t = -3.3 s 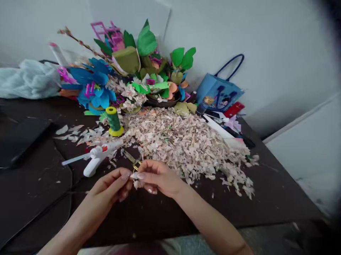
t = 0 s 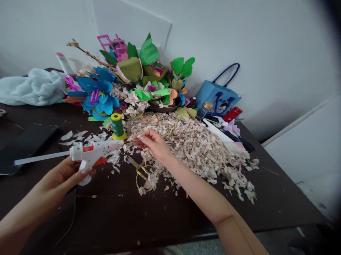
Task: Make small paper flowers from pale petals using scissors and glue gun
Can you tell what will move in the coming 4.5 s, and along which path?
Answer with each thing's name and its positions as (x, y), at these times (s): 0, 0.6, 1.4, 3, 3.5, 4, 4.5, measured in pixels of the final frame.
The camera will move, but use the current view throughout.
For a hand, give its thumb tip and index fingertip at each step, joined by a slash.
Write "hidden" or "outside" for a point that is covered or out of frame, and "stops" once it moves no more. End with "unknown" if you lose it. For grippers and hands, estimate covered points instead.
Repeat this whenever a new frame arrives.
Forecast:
white hot glue gun: (92, 153) (88, 152) (86, 153) hidden (110, 157) (113, 158) (113, 158)
pale paper flower on a thin stem: (149, 184) (149, 184) (149, 184) (149, 184) (149, 184) (149, 184) (144, 162)
small pale paper petal: (135, 137) (141, 139) (133, 144) (151, 140) (160, 147) (165, 150) (178, 151)
left hand: (93, 166)/(94, 158) (89, 166)/(91, 155) (85, 168)/(89, 159) unknown
right hand: (139, 137)/(141, 139) (141, 139)/(144, 142) (134, 146)/(138, 146) (152, 142)/(156, 144) (163, 149)/(165, 150) (168, 151)/(169, 152) (180, 153)/(182, 154)

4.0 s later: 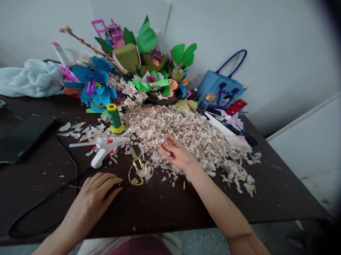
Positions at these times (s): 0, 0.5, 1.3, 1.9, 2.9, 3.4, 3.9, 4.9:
pale paper flower on a thin stem: (143, 173) (137, 152) (139, 143) (136, 143) (135, 145) (133, 143) (134, 143) (134, 147)
small pale paper petal: (161, 141) (174, 141) (145, 164) (143, 163) stops
left hand: (122, 191)/(123, 184) (126, 179)/(123, 180) (142, 170)/(138, 169) (140, 171)/(136, 169) (139, 171)/(135, 170) stops
right hand: (163, 142)/(165, 143) (176, 143)/(178, 144) (148, 168)/(147, 173) (144, 166)/(144, 170) (144, 166)/(142, 169) (142, 168)/(140, 169) (141, 170)/(138, 166) (142, 165)/(139, 168)

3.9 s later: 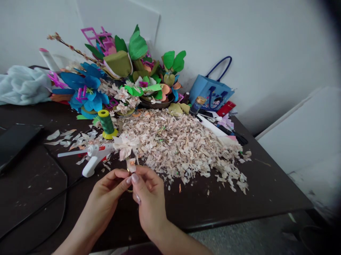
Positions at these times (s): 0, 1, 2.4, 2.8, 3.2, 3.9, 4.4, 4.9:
pale paper flower on a thin stem: (127, 149) (127, 153) (127, 153) (128, 152) (128, 151) (121, 152) (121, 153) (118, 153)
small pale paper petal: (133, 169) (134, 169) (133, 168) (134, 168) (134, 169) (117, 165) (116, 168) (115, 173)
left hand: (132, 179)/(129, 177) (133, 180)/(130, 179) (133, 180)/(130, 180) (135, 181)/(132, 180) (133, 180)/(130, 179) (124, 183)/(122, 183) (121, 186)/(119, 185) (116, 186)/(114, 188)
right hand: (135, 176)/(132, 173) (136, 171)/(133, 174) (135, 171)/(135, 175) (135, 169)/(134, 172) (138, 171)/(136, 174) (133, 171)/(131, 167) (124, 173)/(125, 175) (137, 170)/(138, 172)

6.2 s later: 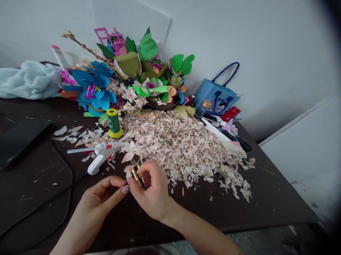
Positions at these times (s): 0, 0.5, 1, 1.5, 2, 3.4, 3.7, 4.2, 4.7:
pale paper flower on a thin stem: (131, 155) (133, 156) (132, 156) (133, 155) (133, 157) (122, 151) (124, 152) (133, 161) (139, 157)
small pale paper petal: (128, 175) (132, 176) (129, 177) (130, 176) (131, 178) (113, 168) (120, 174) (124, 180) (130, 176)
left hand: (128, 187)/(125, 187) (130, 188)/(127, 186) (128, 190)/(125, 188) (129, 190)/(126, 189) (130, 190)/(127, 188) (116, 184)/(112, 183) (117, 187)/(112, 186) (123, 193)/(118, 193) (129, 188)/(124, 190)
right hand: (132, 180)/(139, 177) (135, 178)/(141, 175) (134, 180)/(139, 178) (135, 178)/(139, 179) (135, 182)/(138, 177) (129, 173)/(130, 169) (146, 165)/(150, 172) (149, 173)/(151, 164) (146, 174)/(145, 167)

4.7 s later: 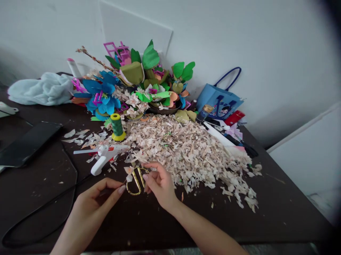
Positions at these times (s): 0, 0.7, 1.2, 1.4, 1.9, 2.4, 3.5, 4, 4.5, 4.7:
pale paper flower on a thin stem: (139, 159) (147, 163) (144, 163) (141, 159) (135, 156) (136, 156) (144, 159) stops
small pale paper petal: (129, 178) (139, 182) (137, 181) (131, 176) (124, 170) (124, 171) (134, 177) (136, 179) stops
left hand: (127, 189)/(123, 191) (137, 193)/(134, 194) (134, 190)/(132, 193) (130, 185)/(128, 188) (123, 183)/(121, 186) (121, 184)/(119, 183) (128, 186)/(125, 187) (132, 188)/(129, 190) stops
right hand: (144, 176)/(144, 169) (138, 183)/(137, 180) (135, 186)/(135, 179) (134, 184)/(134, 175) (133, 184)/(132, 175) (133, 184)/(133, 172) (136, 180)/(140, 178) stops

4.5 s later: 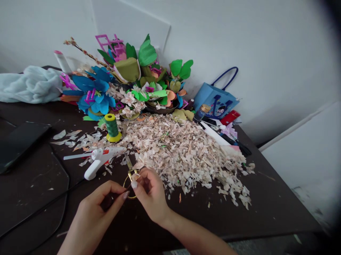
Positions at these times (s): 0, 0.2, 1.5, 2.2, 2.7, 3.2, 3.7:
pale paper flower on a thin stem: (143, 163) (143, 163) (124, 157) (120, 157) (119, 156) (124, 160) (126, 160)
small pale paper petal: (134, 183) (134, 183) (112, 174) (108, 174) (107, 173) (109, 177) (110, 173)
left hand: (129, 195)/(126, 196) (129, 195)/(126, 196) (107, 189)/(105, 186) (106, 190)/(103, 187) (106, 188)/(101, 186) (109, 191)/(107, 191) (109, 187)/(108, 191)
right hand: (134, 184)/(137, 185) (134, 184)/(137, 185) (129, 181)/(132, 182) (111, 179)/(113, 177) (119, 183)/(119, 183) (114, 182)/(116, 182) (112, 183)/(118, 184)

